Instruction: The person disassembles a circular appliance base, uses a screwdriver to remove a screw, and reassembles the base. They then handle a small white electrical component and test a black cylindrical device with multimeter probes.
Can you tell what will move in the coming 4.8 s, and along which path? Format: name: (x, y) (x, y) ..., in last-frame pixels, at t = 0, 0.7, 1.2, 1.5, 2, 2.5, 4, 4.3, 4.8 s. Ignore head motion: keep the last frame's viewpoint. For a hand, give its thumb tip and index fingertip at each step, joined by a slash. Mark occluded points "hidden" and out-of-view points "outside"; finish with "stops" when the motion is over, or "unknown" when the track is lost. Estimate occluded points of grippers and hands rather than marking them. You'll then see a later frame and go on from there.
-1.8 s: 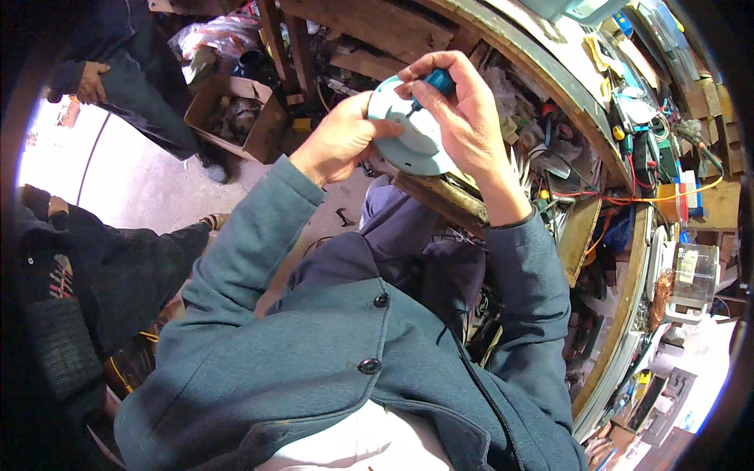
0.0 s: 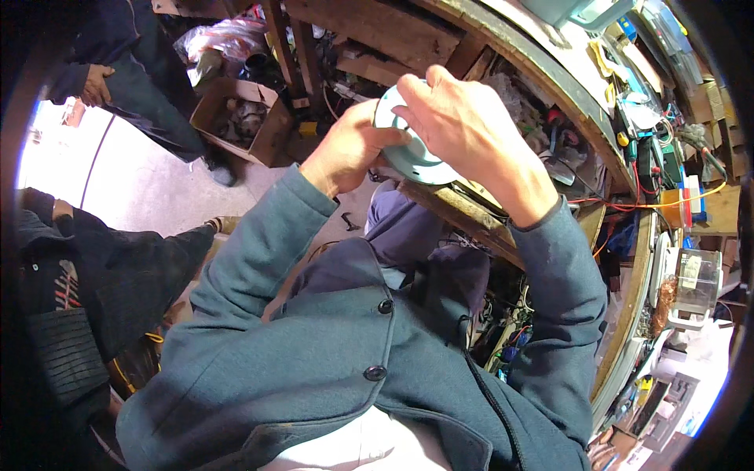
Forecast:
teal-handled screwdriver: hidden hidden hidden hidden (420, 117) (416, 110) (494, 91) (471, 94) (459, 93)
right hand: (420, 119)/(417, 99) (411, 124)/(409, 105) (413, 122)/(414, 108) (403, 123)/(405, 104) (412, 122)/(408, 95) (402, 122)/(397, 84) (468, 93)/(487, 59) (449, 101)/(461, 66) (444, 105)/(442, 63)

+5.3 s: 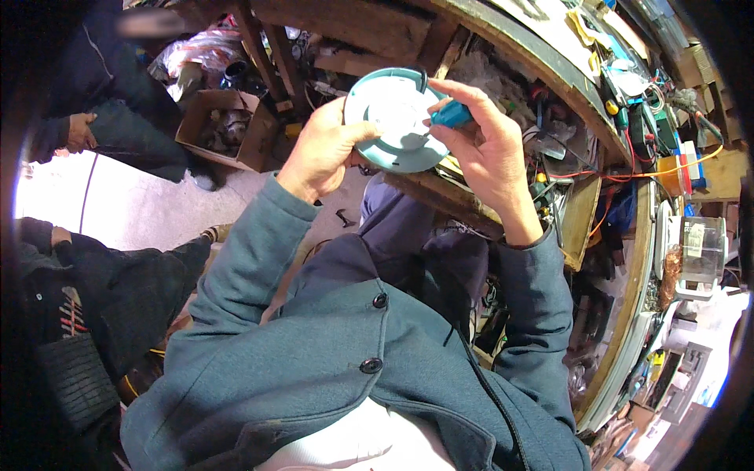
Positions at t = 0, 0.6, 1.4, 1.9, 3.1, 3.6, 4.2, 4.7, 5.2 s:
round pale blue kettle base: (397, 120) (392, 121) (398, 97) (457, 6) (443, 20) (450, 16) (438, 10) (431, 16) (437, 5)
teal-handled screwdriver: (448, 115) (432, 128) (472, 171) (490, 194) stops
black power cord with plug: hidden hidden hidden (367, 131) (379, 143) (399, 153) (398, 159) (401, 161) (390, 146)
left hand: (384, 125)/(385, 104) (378, 129)/(380, 106) (358, 77)/(371, 60) (361, 10)/(372, 18) (423, 41)/(424, 39) (444, 63)/(444, 45) (433, 54)/(429, 37) (426, 67)/(421, 42) (432, 51)/(427, 48)
right hand: (432, 132)/(433, 86) (423, 146)/(425, 96) (498, 158)/(503, 110) (469, 49)/(463, 42) (438, 75)/(440, 59) (459, 79)/(445, 78) (439, 69)/(440, 83) (435, 76)/(427, 88) (432, 77)/(423, 80)

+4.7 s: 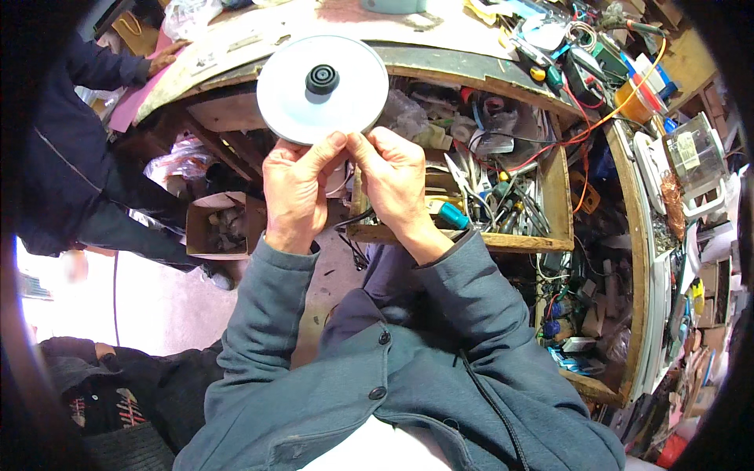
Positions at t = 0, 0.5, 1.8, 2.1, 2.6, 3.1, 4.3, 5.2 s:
round pale blue kettle base: (323, 88) (327, 72) (344, 51) (344, 51) (344, 51) (344, 51) (344, 51) hidden
pale blue electric kettle: (395, 5) (395, 5) outside outside outside outside (347, 15) (347, 15)
black power cord with plug: (350, 224) (340, 213) (359, 126) (357, 132) (347, 136) (335, 208) (226, 232) (326, 80)
left hand: (335, 137)/(326, 115) (337, 119)/(337, 115) (355, 149)/(351, 129) (353, 149)/(348, 128) (352, 146)/(347, 131) (346, 229)/(343, 232) (189, 248)/(215, 262) outside
right hand: (348, 139)/(349, 151) (352, 138)/(347, 144) outside outside outside outside outside (335, 352)/(307, 335)

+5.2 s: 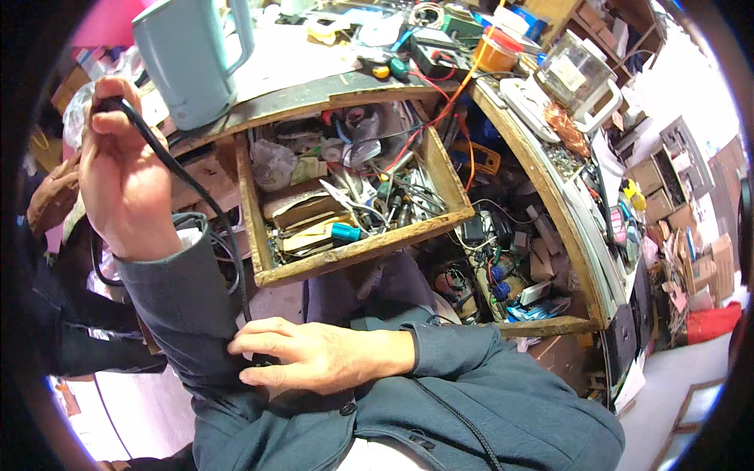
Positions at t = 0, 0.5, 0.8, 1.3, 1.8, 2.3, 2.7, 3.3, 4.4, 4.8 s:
black power cord with plug: (177, 171) (297, 158) (313, 190) (306, 179) (293, 181) (326, 178) (339, 193) (341, 192) (341, 200) (334, 196)
red and black multimeter probes: (398, 160) (398, 160) (398, 160) (398, 160) (356, 173) (369, 141) (371, 157) (376, 162) (362, 176) (374, 151)
left hand: (90, 116)/(102, 90) (301, 162)/(300, 162) (358, 197)/(352, 154) (320, 186)/(309, 152) (281, 174)/(297, 156) (339, 193)/(323, 164) (347, 204)/(336, 183) (349, 208)/(322, 169) (354, 212)/(336, 179) (347, 209)/(321, 176)
right hand: (281, 389)/(249, 381) (356, 174)/(355, 132) (354, 187)/(346, 154) (416, 178)/(420, 173) (346, 188)/(369, 186) (363, 145)/(368, 144) (394, 138)/(383, 136) (386, 145)/(379, 148) (374, 153)/(369, 158) (381, 143)/(375, 147)

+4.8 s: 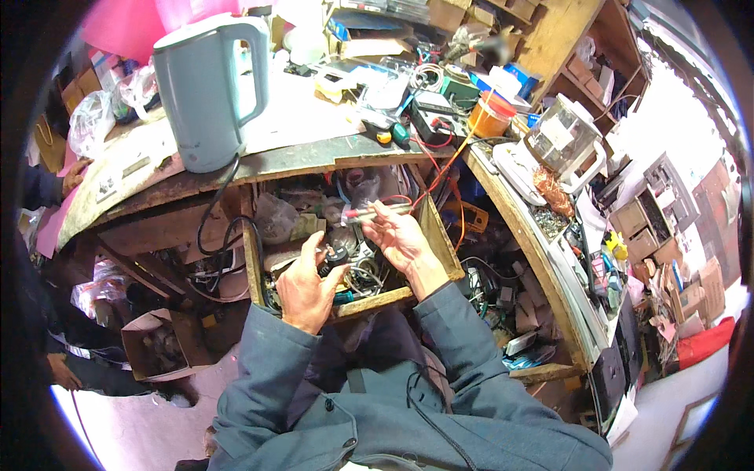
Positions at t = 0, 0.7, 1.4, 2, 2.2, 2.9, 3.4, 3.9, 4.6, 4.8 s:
black power cord with plug: (332, 254) (378, 238) (397, 243) (362, 250) (355, 248) (356, 250) (283, 300) (354, 264) (351, 248) (352, 249)
red and black multimeter probes: (371, 213) (370, 223) (369, 233) stops
left hand: (345, 268)/(321, 235) (366, 270)/(357, 229) (368, 278)/(384, 252) (367, 319)/(372, 290) (367, 319)/(372, 289) (370, 319)/(372, 290) (370, 314)/(372, 296) (386, 312)/(384, 292) (389, 306)/(388, 294) (391, 302)/(391, 290)
right hand: (379, 205)/(372, 208) (411, 214)/(407, 204) (424, 215)/(416, 205) (442, 214)/(443, 212) (440, 210)/(444, 208) (430, 203)/(434, 199) (440, 205)/(445, 204) (463, 217)/(465, 218) (460, 223)/(447, 225) (459, 219)/(442, 222)

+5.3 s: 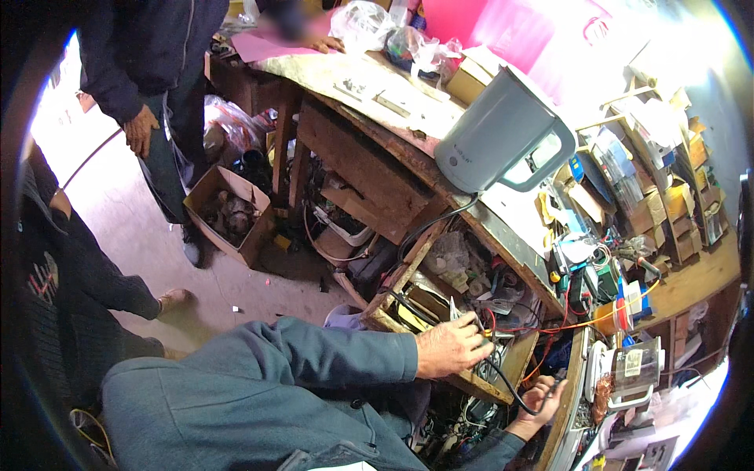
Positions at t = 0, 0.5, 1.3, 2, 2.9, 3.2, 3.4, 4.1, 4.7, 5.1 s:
round pale blue kettle base: hidden hidden hidden hidden (492, 192) (492, 192) (492, 192) (472, 174) (420, 179) (405, 183)
pale blue electric kettle: (498, 133) (498, 133) (503, 130) (502, 134) (381, 92) (374, 104) (313, 96) (228, 72) (228, 84) (223, 90)
black power cord with plug: (501, 374) (493, 307) (301, 141) (243, 124) (316, 260) (297, 230) (279, 215) (293, 190) (281, 163) (276, 167)
left hand: (470, 360)/(486, 346) (412, 237)/(419, 227) (281, 102)/(281, 102) (178, 52)/(177, 68) (372, 89)/(356, 81) (335, 80)/(332, 72) (265, 35)/(267, 33) (200, 25)/(199, 32) (207, 40)/(198, 49) (203, 46)/(193, 55)
right hand: (570, 383)/(555, 389) (585, 263)/(572, 265) (530, 153)/(531, 158) (510, 145)/(521, 146) (328, 149)/(361, 135) (320, 163)/(334, 145) (341, 200)/(346, 172) (453, 170)/(454, 158) (359, 163)/(373, 156) (348, 166)/(360, 159)

